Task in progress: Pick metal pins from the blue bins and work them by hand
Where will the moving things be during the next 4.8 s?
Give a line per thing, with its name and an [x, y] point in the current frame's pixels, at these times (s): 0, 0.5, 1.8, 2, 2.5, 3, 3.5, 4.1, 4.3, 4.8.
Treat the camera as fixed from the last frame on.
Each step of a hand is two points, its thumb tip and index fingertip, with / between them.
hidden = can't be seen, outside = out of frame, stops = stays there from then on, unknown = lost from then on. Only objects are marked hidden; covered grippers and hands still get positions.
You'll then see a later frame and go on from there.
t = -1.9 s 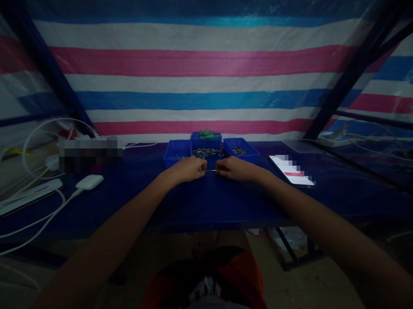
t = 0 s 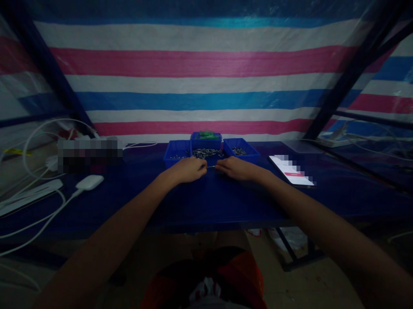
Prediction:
left hand: [206, 169]/[204, 172] [204, 172]/[204, 173] [207, 172]/[200, 175] [208, 173]/[200, 175] [206, 174]/[198, 176] [204, 175]/[197, 181] [204, 175]/[196, 181] [206, 176]/[200, 177] [203, 178]/[202, 176] [201, 179]/[202, 177]
right hand: [215, 168]/[220, 174] [217, 173]/[218, 175] [239, 149]/[241, 149] [238, 150]/[240, 149] [227, 157]/[225, 153] [213, 168]/[210, 163] [209, 165]/[210, 162] stops

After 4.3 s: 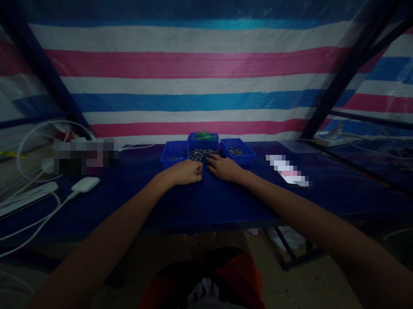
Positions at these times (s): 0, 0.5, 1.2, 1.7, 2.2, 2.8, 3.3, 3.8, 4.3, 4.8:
thin metal pin: hidden hidden hidden [213, 162] [212, 161] [206, 173] [208, 169] [208, 167] [209, 170] [209, 172]
left hand: [199, 178]/[199, 177] [198, 180]/[198, 178] [197, 180]/[197, 178] [199, 177]/[194, 178] [202, 176]/[197, 177] [201, 175]/[200, 176] [203, 172]/[200, 175] [207, 170]/[207, 170] [207, 173]/[204, 173] [207, 175]/[204, 174]
right hand: [207, 167]/[205, 158] [206, 167]/[205, 161] [208, 169]/[209, 165] [214, 167]/[217, 167] [219, 165]/[215, 163] [214, 176]/[210, 174] [215, 171]/[213, 171] stops

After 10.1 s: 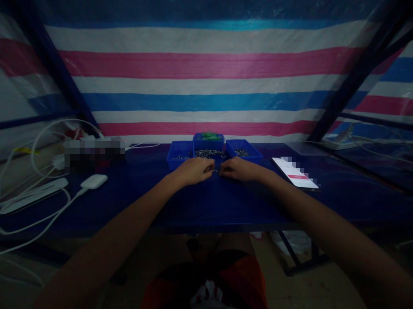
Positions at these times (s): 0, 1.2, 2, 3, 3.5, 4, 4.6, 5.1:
left hand: [211, 172]/[211, 171] [210, 168]/[207, 172] [212, 168]/[206, 173] [108, 147]/[106, 135] [113, 152]/[103, 138] [114, 152]/[104, 139] [184, 170]/[189, 167] [221, 187]/[222, 188]
right hand: [222, 175]/[223, 177] [222, 171]/[221, 174] [225, 164]/[225, 168] [220, 173]/[217, 174] [221, 173]/[218, 173] [221, 171]/[219, 171] [216, 170]/[210, 166] [216, 159]/[215, 162]

